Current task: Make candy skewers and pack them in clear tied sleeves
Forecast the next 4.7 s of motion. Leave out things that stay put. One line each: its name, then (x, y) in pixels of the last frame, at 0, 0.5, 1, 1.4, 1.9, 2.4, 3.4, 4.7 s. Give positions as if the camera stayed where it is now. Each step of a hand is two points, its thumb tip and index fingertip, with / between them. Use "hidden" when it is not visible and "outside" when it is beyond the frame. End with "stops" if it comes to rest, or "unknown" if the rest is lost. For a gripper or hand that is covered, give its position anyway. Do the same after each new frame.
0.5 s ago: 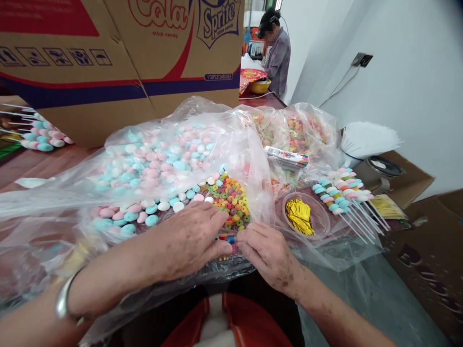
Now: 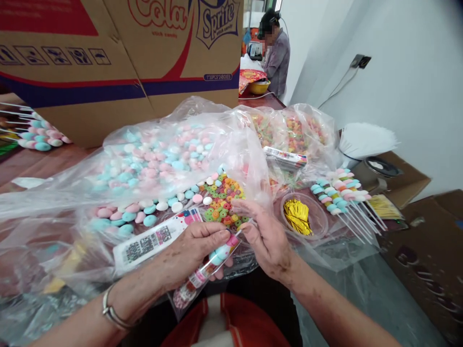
sleeved candy skewer: (208, 269) (210, 250) (205, 255) (199, 271) (193, 264) (221, 251) (219, 249) (208, 265)
left hand: (235, 232)/(231, 251) (221, 220)/(220, 236) (217, 228)/(215, 236) (221, 234)/(227, 252) (223, 237)/(214, 258) (234, 255)/(232, 257) (231, 234)/(225, 245) (234, 250)/(233, 248)
right hand: (246, 228)/(237, 203) (216, 236)/(226, 217) (218, 232)/(223, 237) (222, 237)/(219, 243) (234, 235)/(223, 224) (231, 255)/(239, 259) (306, 205)/(302, 210) (236, 253)/(230, 251)

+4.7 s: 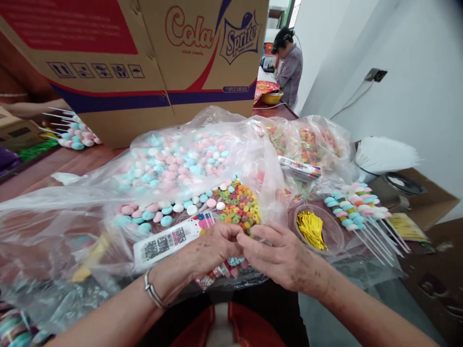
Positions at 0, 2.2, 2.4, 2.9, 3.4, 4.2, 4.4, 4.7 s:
clear printed sleeve: hidden (174, 240) (174, 240) (186, 232) (205, 240) (235, 242) stops
right hand: (251, 259)/(244, 257) (219, 264)/(217, 279) (219, 273)/(218, 288) (218, 276)/(216, 291) (230, 234)/(224, 241) (294, 223)/(291, 229) (367, 215)/(367, 209) (390, 225)/(381, 228)

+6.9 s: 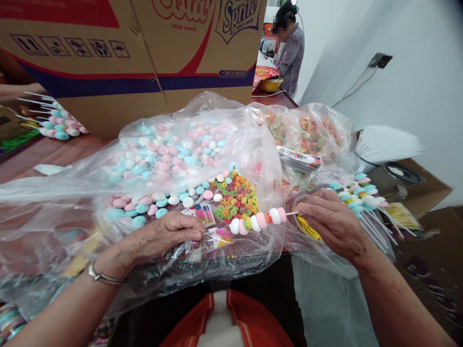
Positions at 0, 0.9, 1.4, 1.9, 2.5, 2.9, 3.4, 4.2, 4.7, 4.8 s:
pink and white candy skewer: (258, 222) (251, 234) (241, 230) (236, 232) (235, 238) (233, 241) (231, 249) (232, 246) (228, 237) (228, 240)
clear printed sleeve: (194, 246) (197, 251) (197, 249) (200, 243) (196, 257) (201, 250) (200, 266) (198, 267) (197, 253) (197, 253)
left hand: (203, 236)/(196, 248) (209, 238)/(202, 250) (213, 239)/(209, 250) (217, 247)/(216, 245) (219, 264)/(212, 263) (227, 257)/(231, 244) (222, 291)/(226, 265) (231, 294)/(237, 255) (227, 270)/(230, 244) (231, 269)/(232, 240)
right hand: (303, 217)/(293, 216) (290, 224)/(281, 223) (281, 224)/(271, 222) (277, 230)/(273, 236) (276, 231)/(275, 239) (273, 236)/(281, 253) (272, 236)/(268, 242) (273, 232)/(272, 241) (271, 235)/(267, 236) (272, 237)/(268, 242)

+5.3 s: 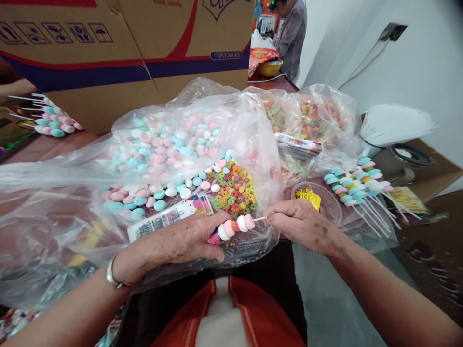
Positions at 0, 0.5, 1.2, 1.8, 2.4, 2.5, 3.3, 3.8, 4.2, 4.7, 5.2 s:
pink and white candy skewer: (229, 228) (224, 242) (201, 205) (198, 206) (197, 200) (197, 194) (193, 197) (188, 198) (179, 265) (190, 263) (232, 226)
clear printed sleeve: (200, 244) (207, 246) (201, 205) (197, 204) (195, 198) (196, 192) (191, 196) (187, 198) (177, 266) (189, 264) (232, 226)
left hand: (227, 256)/(232, 232) (237, 265)/(246, 234) (197, 218)/(199, 217) (193, 176)/(189, 188) (213, 182)/(206, 196) (219, 187)/(212, 203) (221, 197)/(232, 189) (225, 209)/(230, 192) (215, 231)/(225, 257) (223, 236)/(216, 252) unknown
right hand: (270, 219)/(276, 233) (254, 239)/(260, 249) (244, 224)/(246, 240) (236, 243)/(230, 248) (225, 237)/(224, 251) (224, 233)/(225, 248) (225, 215)/(216, 207) (230, 216)/(222, 220) (230, 231)/(228, 232) (231, 238)/(213, 225) (256, 218)/(256, 220)

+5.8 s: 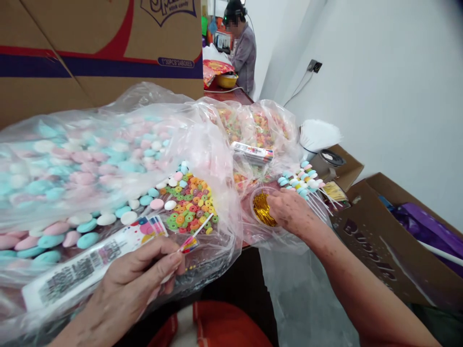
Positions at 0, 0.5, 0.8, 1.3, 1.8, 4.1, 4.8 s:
pink and white candy skewer: (168, 274) (155, 289) (165, 285) (182, 276) (162, 303) hidden hidden
clear printed sleeve: (168, 274) (155, 289) (163, 287) (181, 279) (161, 304) hidden hidden
gold twist tie: hidden hidden (264, 180) (195, 231) (189, 246) hidden hidden
clear printed sleeve: hidden hidden hidden hidden hidden (94, 267) (117, 254)
left hand: (189, 257)/(182, 271) (183, 253)/(179, 274) (190, 251)/(185, 268) (202, 238)/(198, 249) (201, 255)/(195, 262) (65, 272)/(62, 255) (107, 240)/(118, 239)
right hand: (273, 206)/(270, 207) (275, 205)/(270, 206) (273, 200)/(264, 192) (213, 234)/(209, 244) (202, 266)/(193, 258) (163, 277)/(158, 294) (163, 279)/(153, 289)

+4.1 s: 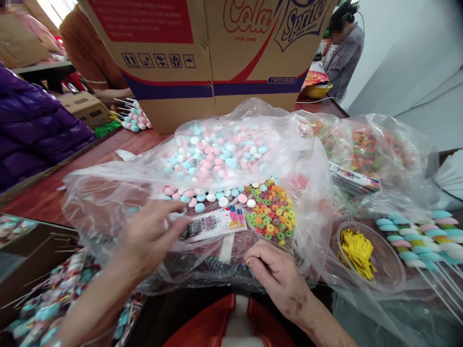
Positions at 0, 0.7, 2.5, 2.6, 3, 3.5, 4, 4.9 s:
clear printed sleeve: (211, 225) (221, 222) hidden (249, 235) (248, 236) (241, 236) (240, 240) (239, 241)
blue and white candy skewer: hidden hidden hidden hidden (350, 238) (309, 234) (307, 237) (299, 247)
left hand: (201, 220)/(199, 208) (216, 209)/(220, 210) unknown
right hand: (253, 258)/(247, 270) (251, 260)/(243, 263) (462, 270)/(449, 273) outside (409, 268)/(394, 256) (368, 251)/(354, 245) (364, 255)/(350, 247) (350, 261)/(337, 257)

